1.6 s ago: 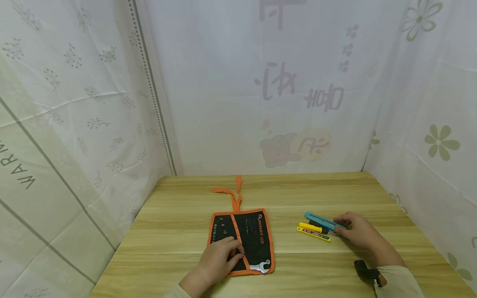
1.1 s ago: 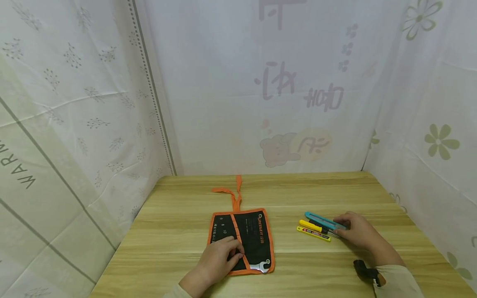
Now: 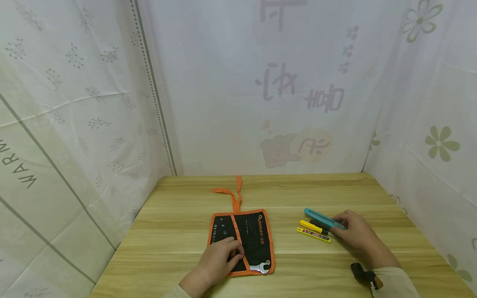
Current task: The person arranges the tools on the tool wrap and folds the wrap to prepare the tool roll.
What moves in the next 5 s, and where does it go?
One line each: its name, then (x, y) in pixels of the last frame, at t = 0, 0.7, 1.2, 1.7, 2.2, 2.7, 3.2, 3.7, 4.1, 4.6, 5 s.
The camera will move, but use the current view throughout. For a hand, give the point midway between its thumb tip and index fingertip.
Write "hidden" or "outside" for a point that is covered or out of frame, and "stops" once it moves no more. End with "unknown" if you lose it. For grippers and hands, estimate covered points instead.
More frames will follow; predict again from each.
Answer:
teal utility knife: (324, 219) (319, 220) (310, 223) (304, 226) (298, 228) (293, 231) (286, 233) (279, 238) (275, 240) (271, 245) (269, 246)
right hand: (327, 227) (320, 226) (311, 228) (306, 231) (300, 233) (293, 235) (287, 237) (280, 241) (276, 243) (271, 246) (269, 247)

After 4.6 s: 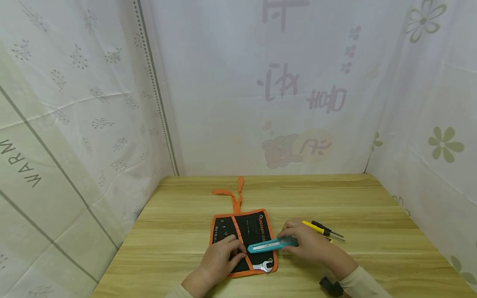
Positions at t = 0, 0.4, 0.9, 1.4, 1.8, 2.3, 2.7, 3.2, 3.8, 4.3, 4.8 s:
teal utility knife: (273, 245) (271, 246) (270, 246) (267, 246) (266, 247) (263, 249) (263, 251) (263, 250) (262, 250) stops
right hand: (273, 246) (271, 248) (270, 247) (267, 247) (264, 249) (261, 253) (262, 254) (271, 254) (275, 252) (271, 252) (268, 250)

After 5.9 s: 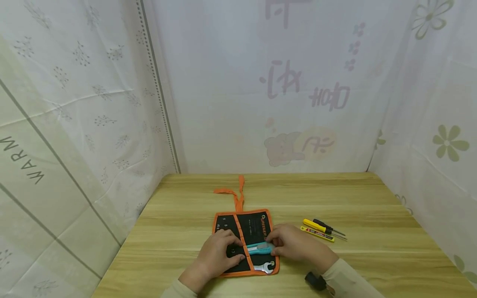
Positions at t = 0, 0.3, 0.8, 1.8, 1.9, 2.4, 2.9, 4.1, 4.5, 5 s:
right hand: (262, 251) (260, 252) (257, 253) (253, 254) (253, 254) (254, 253) (260, 248) (299, 230) (312, 223) (325, 221)

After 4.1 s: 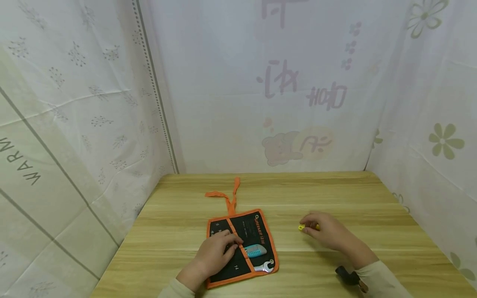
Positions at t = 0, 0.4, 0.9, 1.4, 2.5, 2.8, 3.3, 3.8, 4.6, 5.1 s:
right hand: (297, 229) (310, 222) (322, 220) (325, 226) (327, 230) (327, 231) (327, 230) (326, 229) (323, 225) (318, 224)

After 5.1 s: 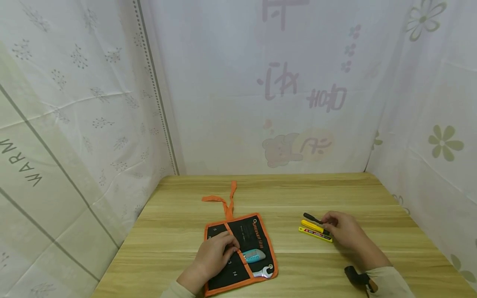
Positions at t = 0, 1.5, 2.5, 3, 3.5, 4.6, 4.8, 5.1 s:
small black screwdriver: (318, 221) (291, 223) (276, 230) (270, 234) (267, 237) (260, 239) stops
right hand: (317, 226) (290, 228) (274, 233) (268, 238) (265, 239) (257, 241) stops

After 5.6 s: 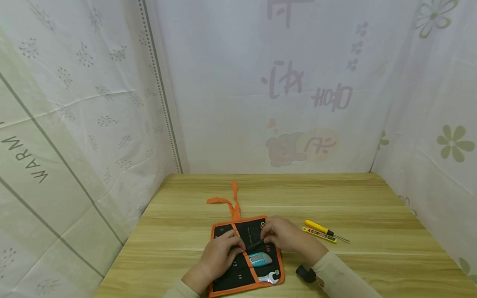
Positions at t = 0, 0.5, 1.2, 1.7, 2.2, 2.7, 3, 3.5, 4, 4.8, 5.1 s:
small black screwdriver: (260, 243) (257, 246) (253, 251) (253, 250) (255, 249) (256, 249) (257, 249) (256, 250) (256, 250) (253, 251) (251, 251)
right hand: (257, 242) (255, 246) (251, 253) (251, 253) (256, 252) (263, 251) (264, 250) (264, 250) (263, 251) (256, 253) (252, 254)

